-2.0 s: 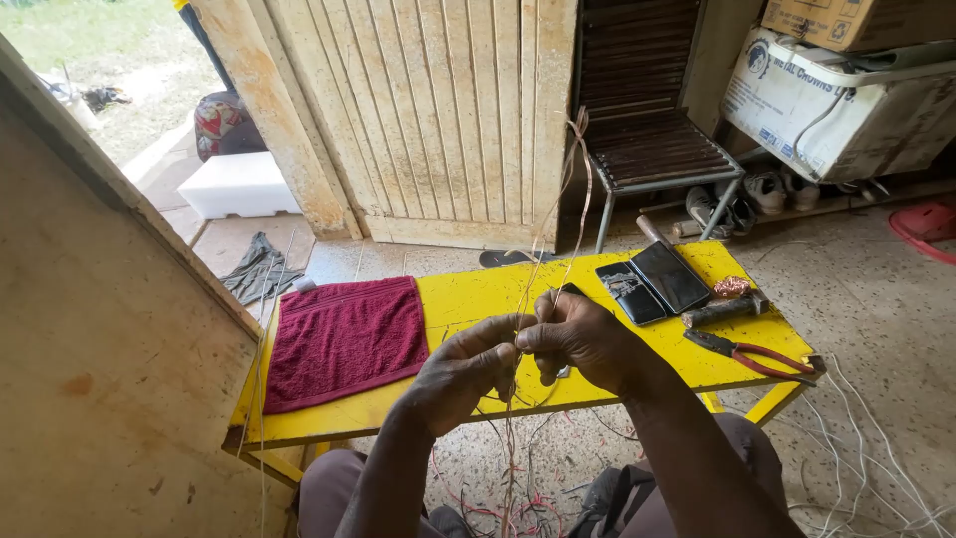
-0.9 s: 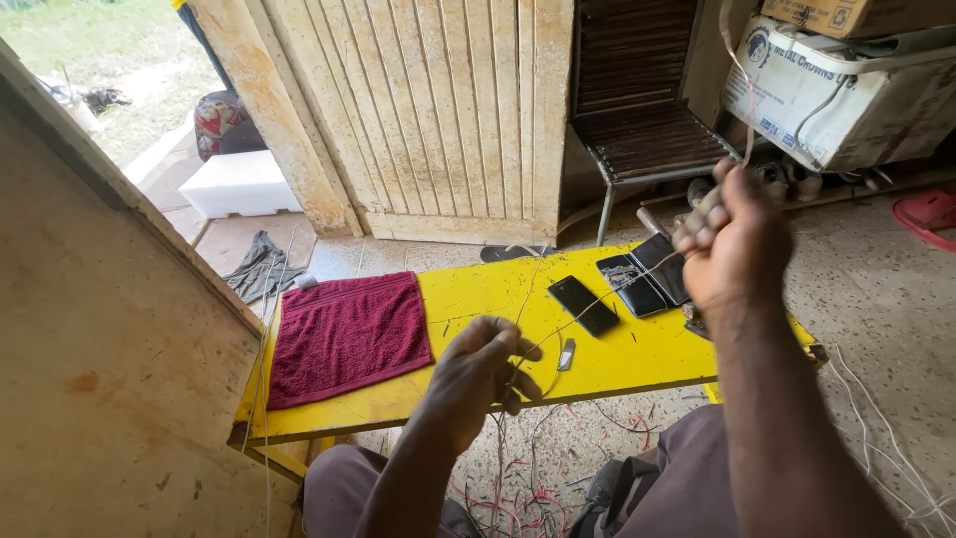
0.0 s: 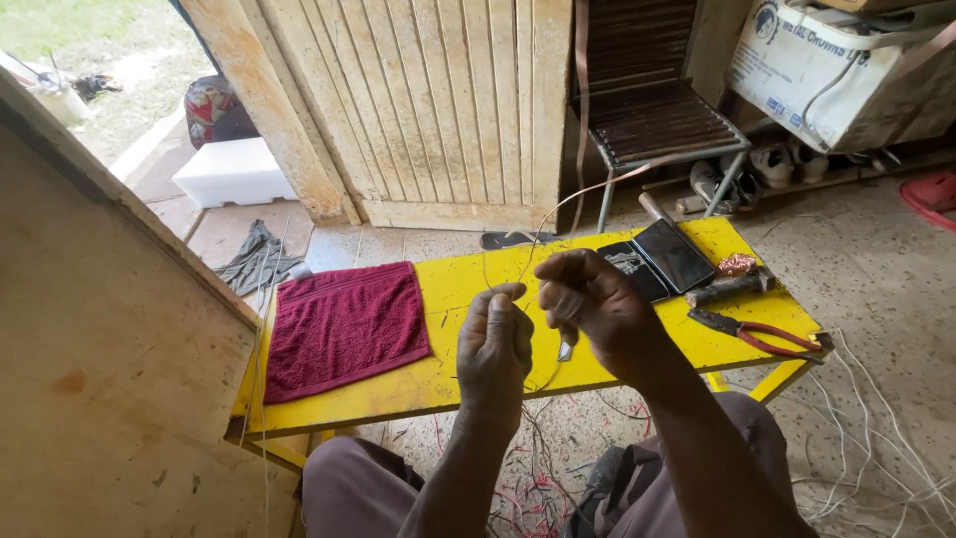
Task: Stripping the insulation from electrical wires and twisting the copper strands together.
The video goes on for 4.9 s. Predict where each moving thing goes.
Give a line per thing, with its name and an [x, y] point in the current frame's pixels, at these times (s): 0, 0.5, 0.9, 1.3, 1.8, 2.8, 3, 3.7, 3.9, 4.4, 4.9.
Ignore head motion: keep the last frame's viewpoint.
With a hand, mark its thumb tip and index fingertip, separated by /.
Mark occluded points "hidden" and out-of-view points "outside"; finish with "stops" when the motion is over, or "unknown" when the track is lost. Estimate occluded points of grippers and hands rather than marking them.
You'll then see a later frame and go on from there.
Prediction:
bunch of copper wire strands: [523, 281] [502, 312] [515, 312] [515, 312] [519, 323] [518, 319] [498, 309] [489, 314] [489, 310] [495, 319] [513, 311]
left hand: [496, 302]/[520, 289] [467, 301]/[487, 299] [504, 320]/[517, 330] [497, 314]/[493, 300] [496, 326]/[497, 314] [505, 327]/[505, 318] [486, 327]/[483, 316] [476, 308]/[490, 323] [488, 312]/[500, 333] [482, 318]/[494, 338] [493, 320]/[513, 322]
right hand: [555, 292]/[538, 279] [533, 320]/[516, 309] [521, 299]/[553, 274] [533, 281]/[535, 276] [543, 294]/[545, 291] [515, 289]/[508, 283] [520, 293]/[506, 291] [495, 317]/[489, 319] [492, 312]/[512, 263] [498, 300]/[519, 302] [501, 280]/[531, 283]

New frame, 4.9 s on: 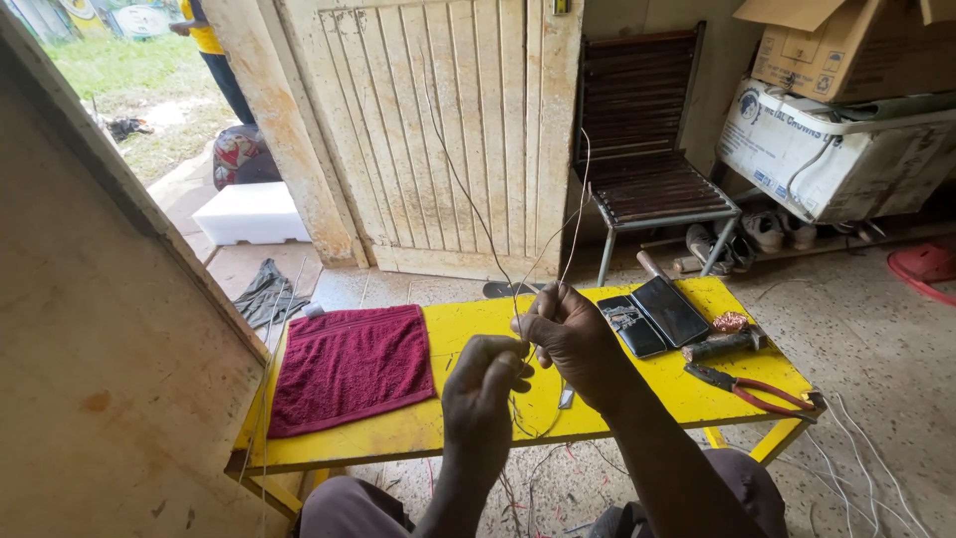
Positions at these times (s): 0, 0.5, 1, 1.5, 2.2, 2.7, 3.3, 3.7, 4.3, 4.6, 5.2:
bunch of copper wire strands: [529, 350] [521, 342] [515, 351] [508, 359] [546, 369] [546, 359] [535, 351] [538, 375] [520, 346] [516, 348] [477, 283]
left hand: [510, 357]/[528, 360] [509, 365]/[530, 362] [515, 355]/[514, 373] [497, 352]/[499, 364] [530, 377]/[530, 373] [536, 379]/[545, 373] [529, 352]/[511, 311] [526, 362]/[517, 329] [514, 380]/[523, 364] [518, 361]/[524, 360] [460, 259]/[475, 247]
right hand: [518, 321]/[545, 325] [515, 328]/[555, 333] [512, 335]/[553, 338] [532, 349]/[511, 324] [560, 351]/[569, 348] [544, 355]/[560, 354] [539, 343]/[553, 341] [545, 345]/[539, 353] [529, 364]/[508, 340] [528, 353]/[510, 346] [500, 250]/[500, 279]

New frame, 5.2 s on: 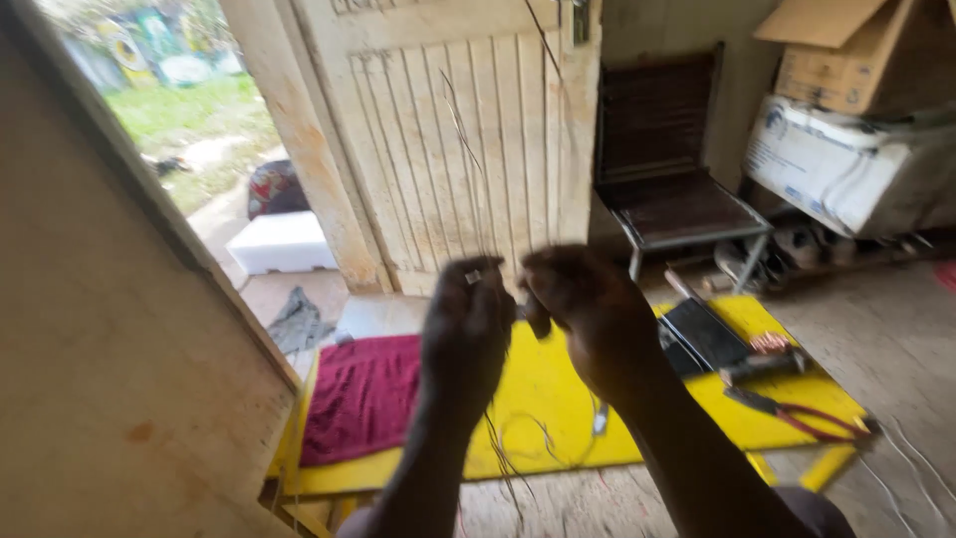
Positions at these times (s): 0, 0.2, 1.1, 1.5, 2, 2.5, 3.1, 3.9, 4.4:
bunch of copper wire strands: [505, 299] [502, 294] [613, 315] [631, 303] [637, 318] [634, 324] [637, 316] [627, 328] [633, 333]
left hand: [488, 275]/[502, 263] [503, 288]/[516, 281] [577, 285]/[581, 291] [623, 309]/[634, 292] [600, 308]/[602, 317] [625, 323]/[647, 310] [632, 333]/[636, 325] [598, 307]/[630, 352] [634, 343]/[629, 317]
right hand: [527, 265]/[528, 294] [525, 301]/[513, 286] [628, 303]/[666, 299] [639, 291]/[675, 292] [661, 300]/[700, 322] [640, 304]/[689, 317] [640, 301]/[678, 311] [634, 315]/[667, 317] [643, 315]/[671, 321]

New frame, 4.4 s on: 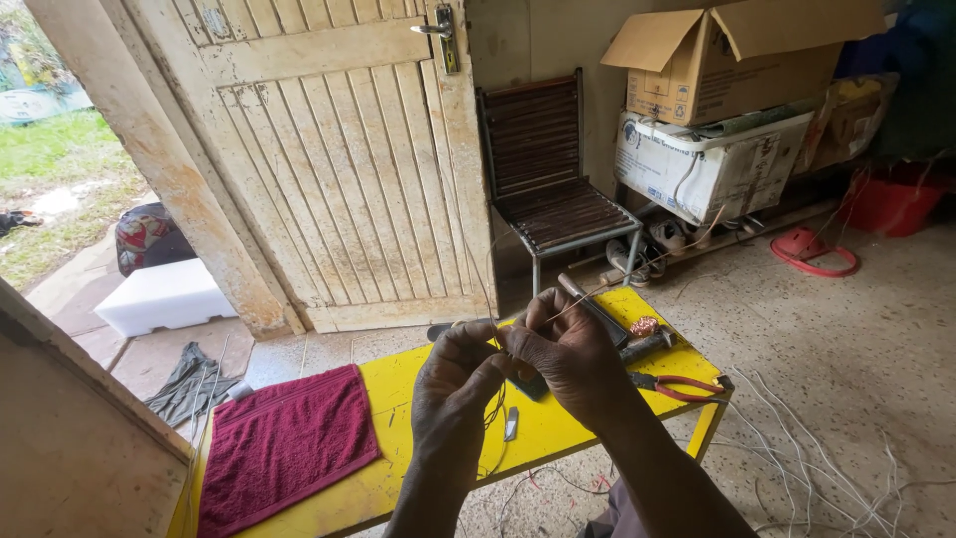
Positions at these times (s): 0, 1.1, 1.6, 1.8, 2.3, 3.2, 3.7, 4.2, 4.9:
bunch of copper wire strands: [502, 350] [481, 355] [478, 359] [477, 362] [477, 356] [483, 364] stops
left hand: [504, 358]/[498, 336] [481, 359]/[467, 364] [455, 370]/[467, 358] [458, 373]/[475, 351] [460, 358]/[437, 322] [477, 374]/[479, 358] [483, 379]/[468, 326] [476, 366]/[475, 360] [480, 364]/[464, 355]
right hand: [507, 332]/[530, 333] [489, 345]/[485, 335] [492, 344]/[487, 360] [490, 353]/[477, 334] [496, 333]/[487, 330] [501, 351]/[515, 311] [490, 349]/[553, 277] [475, 350]/[538, 267] [475, 345]/[532, 260]

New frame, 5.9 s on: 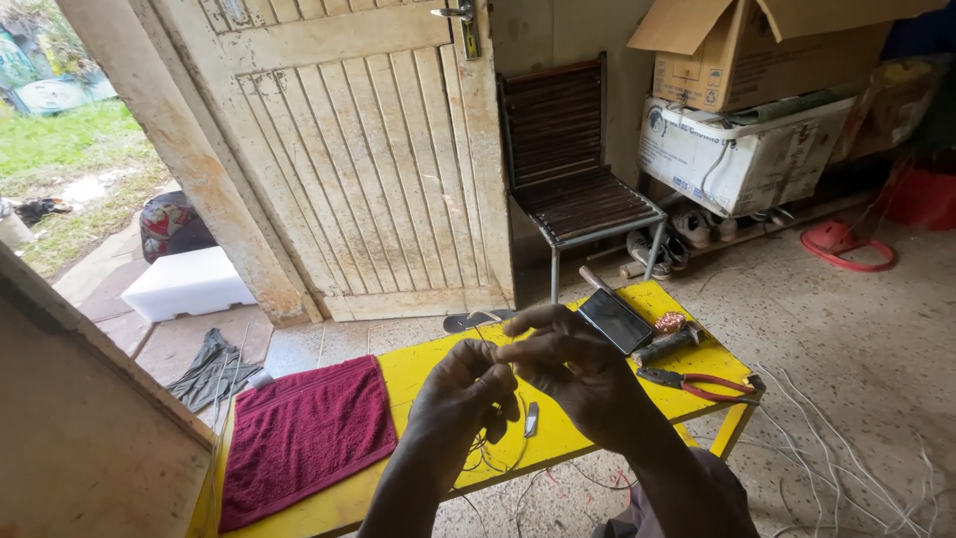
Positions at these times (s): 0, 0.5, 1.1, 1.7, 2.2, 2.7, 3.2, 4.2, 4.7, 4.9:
bunch of copper wire strands: [499, 362] [526, 391] [527, 368] [509, 385] [504, 376] [503, 391] [506, 400] [520, 387] [514, 381] [518, 362]
left hand: [510, 370]/[504, 370] [513, 390]/[506, 383] [537, 375]/[516, 368] [474, 361]/[494, 342] [489, 372]/[492, 360] [488, 389]/[490, 396] [505, 403]/[506, 398] [519, 393]/[515, 393] [498, 380]/[501, 398] [504, 372]/[524, 353]
right hand: [517, 365]/[501, 360] [528, 380]/[531, 374] [528, 347]/[545, 356] [524, 345]/[523, 351] [521, 350]/[519, 357] [519, 366]/[514, 375] [512, 374]/[513, 383] [526, 383]/[528, 356] [519, 380]/[527, 340] [524, 374]/[550, 336]

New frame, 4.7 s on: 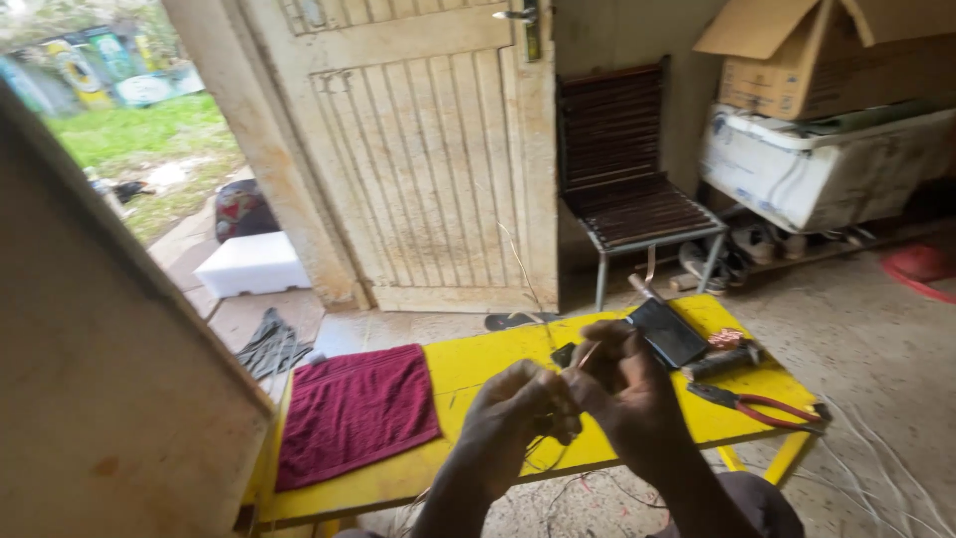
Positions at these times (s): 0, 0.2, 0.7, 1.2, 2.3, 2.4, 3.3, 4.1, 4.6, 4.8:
bunch of copper wire strands: [568, 380] [574, 360] [557, 357] [574, 372] [570, 381] [565, 385] [565, 377] [566, 397] [546, 389] [549, 390]
left hand: [553, 377]/[554, 395] [560, 369]/[581, 352] [545, 346]/[549, 357] [565, 371]/[565, 376] [564, 382]/[563, 402] [560, 379]/[561, 397] [558, 399]/[560, 396] [550, 396]/[553, 421] [524, 386]/[531, 399] [532, 390]/[538, 408]
right hand: [573, 379]/[583, 341] [579, 373]/[608, 338] [569, 370]/[566, 363] [586, 363]/[590, 355] [560, 378]/[565, 377] [566, 377]/[568, 374] [566, 367]/[553, 354] [569, 375]/[551, 361] [560, 390]/[551, 379] [556, 384]/[533, 351]

